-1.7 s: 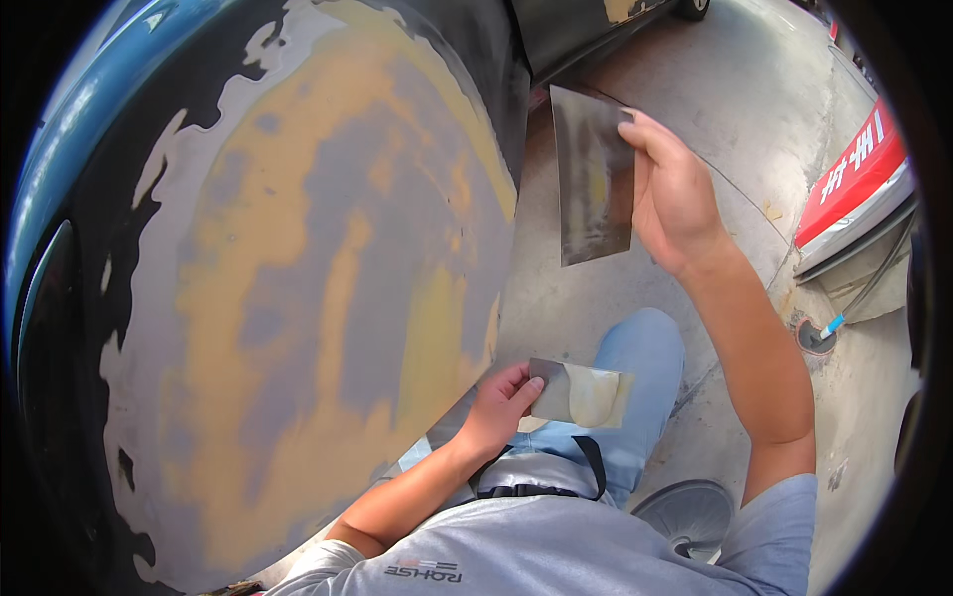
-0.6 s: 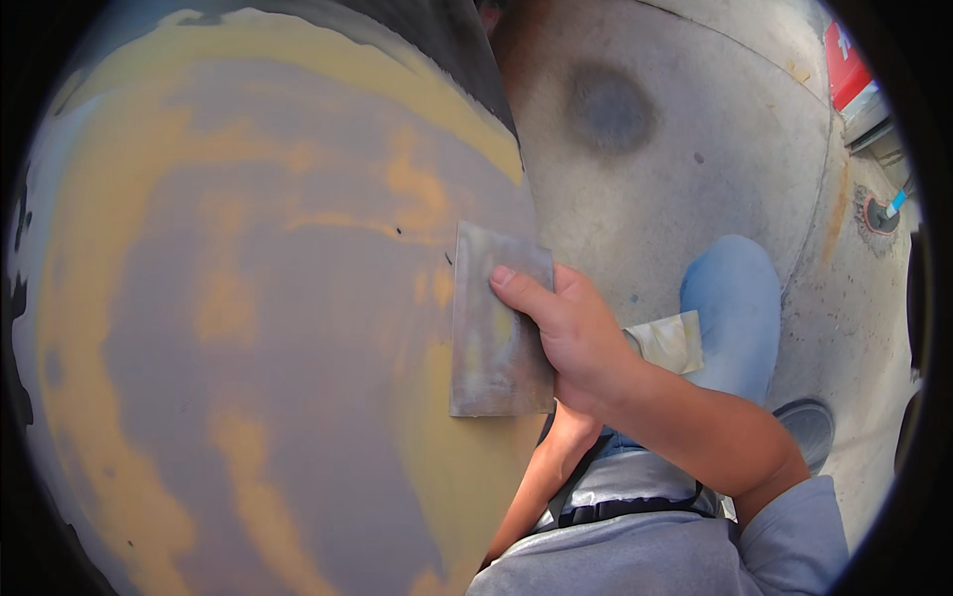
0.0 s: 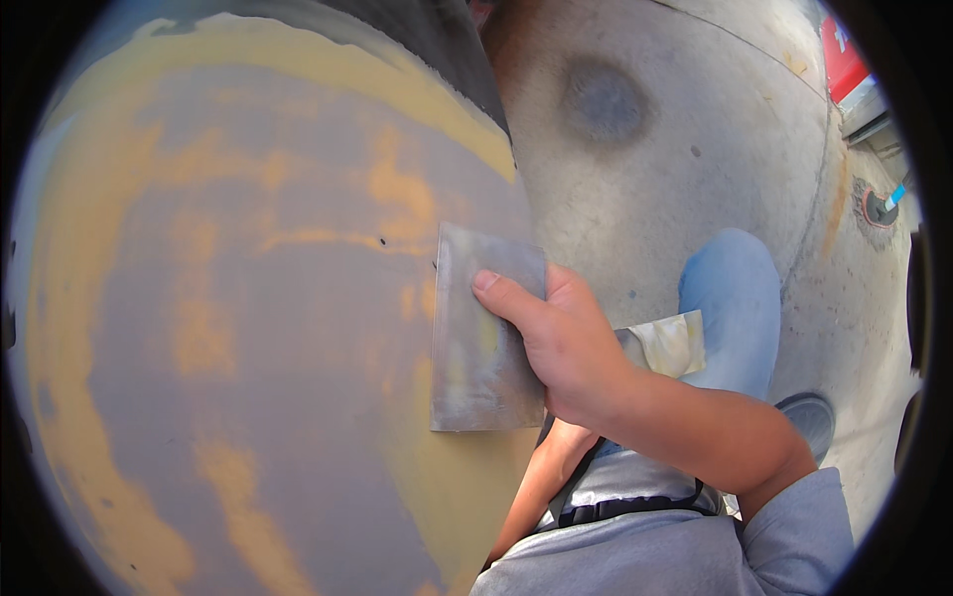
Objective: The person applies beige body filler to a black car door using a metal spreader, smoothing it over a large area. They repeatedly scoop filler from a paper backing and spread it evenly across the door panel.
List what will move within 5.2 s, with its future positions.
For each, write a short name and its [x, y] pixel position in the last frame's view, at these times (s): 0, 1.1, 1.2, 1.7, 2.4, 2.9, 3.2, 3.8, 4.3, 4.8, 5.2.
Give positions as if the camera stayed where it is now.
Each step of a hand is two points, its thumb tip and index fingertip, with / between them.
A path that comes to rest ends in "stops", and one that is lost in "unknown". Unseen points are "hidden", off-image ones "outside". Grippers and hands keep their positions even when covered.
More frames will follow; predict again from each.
wide dark metal spreader: [488, 331] [484, 306] [491, 311] [452, 298] [429, 276] [528, 384] [514, 379] [504, 368] [476, 363] [435, 265] [362, 246]
narrow metal blade with beige filler: [658, 347] [668, 347] [669, 348] [671, 344] [694, 335] [661, 356] [663, 357] [665, 359] [666, 362] [699, 334] [687, 343]
left hand: [610, 350]/[611, 343] [628, 373]/[610, 340] [622, 371]/[608, 341] [628, 373]/[616, 340] [631, 365]/[628, 341] [626, 362]/[627, 344] [624, 361]/[628, 347] [625, 356]/[633, 346] [632, 362]/[634, 347] [632, 362]/[632, 339] [632, 347]/[640, 340]
right hand: [480, 274]/[465, 268] [472, 250]/[456, 262] [476, 248]/[460, 260] [432, 231]/[413, 242] [415, 205]/[397, 210] [523, 337]/[506, 338] [504, 324]/[491, 320] [494, 316]/[483, 318] [461, 310]/[442, 310] [426, 184]/[410, 202] [329, 180]/[325, 201]

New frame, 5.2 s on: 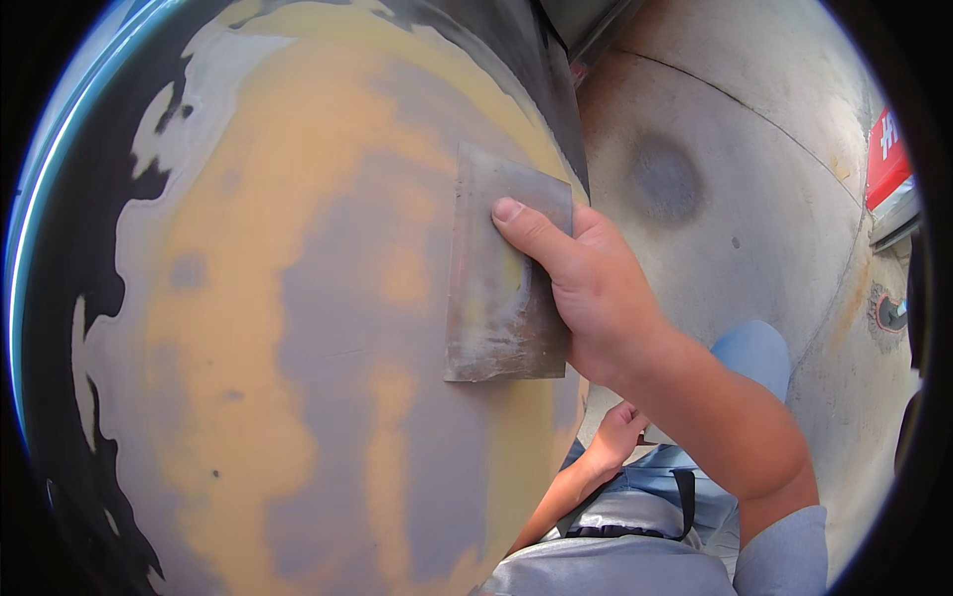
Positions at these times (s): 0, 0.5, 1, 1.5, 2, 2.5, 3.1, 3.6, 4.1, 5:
wide dark metal spreader: [509, 268] [450, 306] [454, 480] [447, 502] [831, 261] [779, 405] [808, 340] [806, 346] [775, 406] [743, 388]
narrow metal blade with beige filler: [698, 410] [684, 417] [669, 424] [674, 420] [664, 439] [671, 448] [659, 461] [677, 375] [677, 356] [684, 357]
left hand: [651, 405]/[658, 402] [661, 404]/[662, 389] [653, 395]/[664, 394] [650, 401]/[660, 397] [624, 422]/[640, 418] [630, 433]/[646, 427] [618, 441]/[633, 438] [630, 379]/[646, 366] [636, 374]/[651, 355] [642, 374]/[659, 356]
right hand: [506, 212]/[480, 224] [429, 218]/[405, 227] [426, 469]/[411, 421] [406, 490]/[388, 445] [830, 266]/[837, 273] [784, 387]/[777, 399] [829, 318]/[815, 307] [826, 336]/[820, 316] [777, 422]/[777, 407] [729, 419]/[721, 411]

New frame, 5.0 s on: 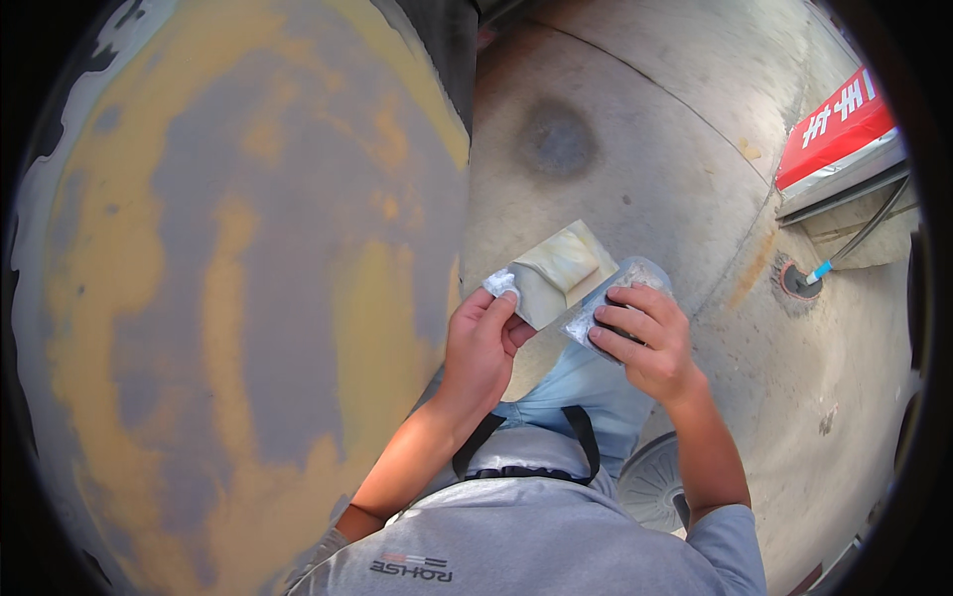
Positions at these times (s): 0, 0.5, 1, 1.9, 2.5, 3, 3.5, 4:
wide dark metal spreader: [619, 305] [599, 324] [666, 253] [542, 100] [433, 63] [390, 116] [368, 295] [373, 439]
narrow metal blade with beige filler: [552, 276] [549, 281] [547, 322] [537, 357] [514, 373] [493, 396] [516, 384] [512, 372]
left hand: [508, 290]/[527, 275] [514, 297]/[531, 282] [515, 326]/[529, 322] [501, 360]/[519, 363] [495, 360]/[505, 368] [502, 378]/[509, 385] [495, 373]/[504, 375] [492, 363]/[503, 363]
right hand: [608, 338]/[596, 327] [604, 344]/[590, 333] [693, 248]/[686, 218] [565, 94]/[549, 68] [447, 79]/[416, 39] [414, 145]/[381, 92] [371, 324]/[350, 285] [373, 471]/[350, 455]

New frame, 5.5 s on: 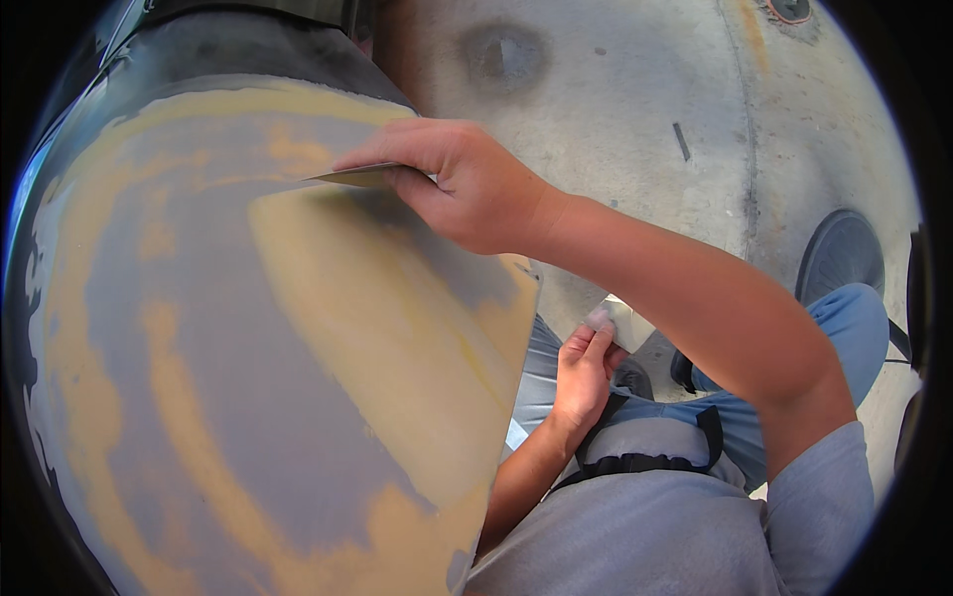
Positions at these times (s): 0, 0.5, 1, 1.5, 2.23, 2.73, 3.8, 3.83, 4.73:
wide dark metal spreader: [368, 176] [429, 277] [558, 387] [671, 306] [371, 152] [287, 219] [550, 526] [558, 535] [766, 245]
narrow metal blade with beige filler: [625, 322] [632, 284] [615, 294] [610, 292] [622, 303] [612, 316] [595, 298] [594, 300] [680, 326]
left hand: [605, 325]/[619, 315] [594, 319]/[604, 308] [586, 317]/[592, 304] [582, 318]/[597, 299] [594, 320]/[609, 311] [593, 315]/[610, 309] [571, 313]/[580, 302] [569, 314]/[578, 303] [625, 318]/[636, 311]
right hand: [386, 177]/[336, 174] [473, 281]/[409, 271] [581, 408]/[532, 408] [660, 338]/[643, 322] [418, 157]/[358, 156] [346, 220]/[267, 222] [542, 535]/[506, 562] [553, 548]/[520, 576] [798, 252]/[784, 214]

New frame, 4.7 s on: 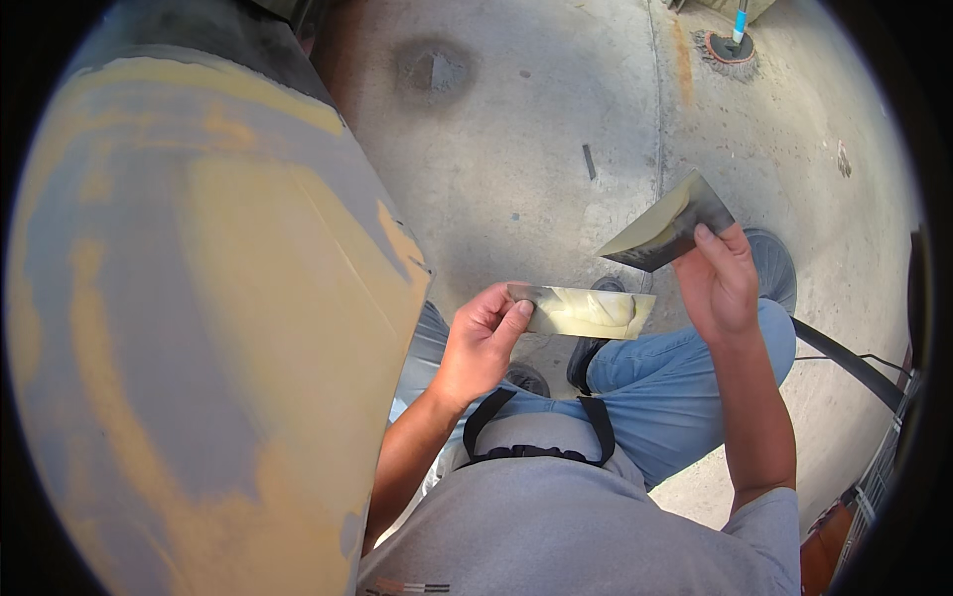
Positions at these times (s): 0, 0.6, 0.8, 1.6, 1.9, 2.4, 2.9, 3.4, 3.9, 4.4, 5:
wide dark metal spreader: [670, 226] [653, 272] [632, 188] [318, 178] [388, 263] [457, 334] [610, 250] [619, 262] [293, 115] [401, 292] [476, 378]
narrow metal blade with beige filler: [582, 311] [568, 302] [549, 311] [513, 324] [490, 336] [511, 306] [524, 313] [534, 310] [517, 329] [511, 325] [505, 320]
left hand: [525, 303]/[536, 298] [519, 305]/[528, 293] [509, 315]/[520, 307] [485, 326]/[497, 323] [480, 322]/[488, 322] [473, 317]/[477, 307] [485, 314]/[496, 307] [489, 315]/[499, 304] [484, 331]/[493, 330] [479, 326]/[484, 315] [478, 330]/[486, 326]
right hand: [704, 232]/[689, 197] [663, 269]/[641, 260] [643, 175]/[623, 151] [348, 186]/[299, 178] [423, 276]/[369, 261] [482, 361]/[440, 361] [619, 262]/[597, 235] [622, 261]/[596, 251] [316, 125]/[283, 120] [430, 307]/[390, 291] [503, 389]/[472, 380]

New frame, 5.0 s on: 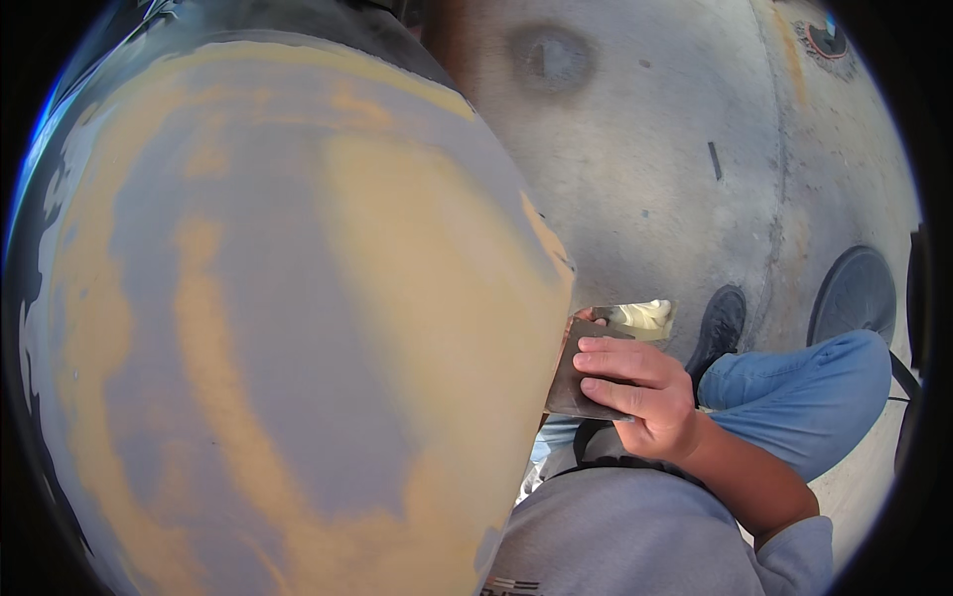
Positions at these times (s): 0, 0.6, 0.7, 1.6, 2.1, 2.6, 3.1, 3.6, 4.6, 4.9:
wide dark metal spreader: [590, 372] [721, 304] [731, 311] [423, 93] [359, 119] [484, 349] [579, 513] [770, 285] [564, 154] [431, 121]
narrow metal blade with beige filler: [625, 319] [668, 320] [668, 319] [645, 319] [641, 319] [637, 316] [634, 314] [639, 318] [640, 328] [631, 332]
left hand: [599, 326]/[606, 322] [620, 311]/[633, 302] [619, 311]/[632, 300] [609, 316]/[622, 317] [608, 319]/[619, 318] [604, 319]/[612, 312] [601, 313]/[608, 309] [604, 316]/[615, 311] [605, 323]/[617, 319] [602, 327]/[613, 324]
right hand: [614, 387]/[586, 374] [738, 311]/[715, 291] [742, 321]/[718, 306] [457, 91]/[395, 81] [409, 127]/[336, 119] [522, 375]/[446, 350] [571, 555]/[537, 562] [794, 306]/[790, 260] [589, 162]/[561, 150] [453, 130]/[421, 123]

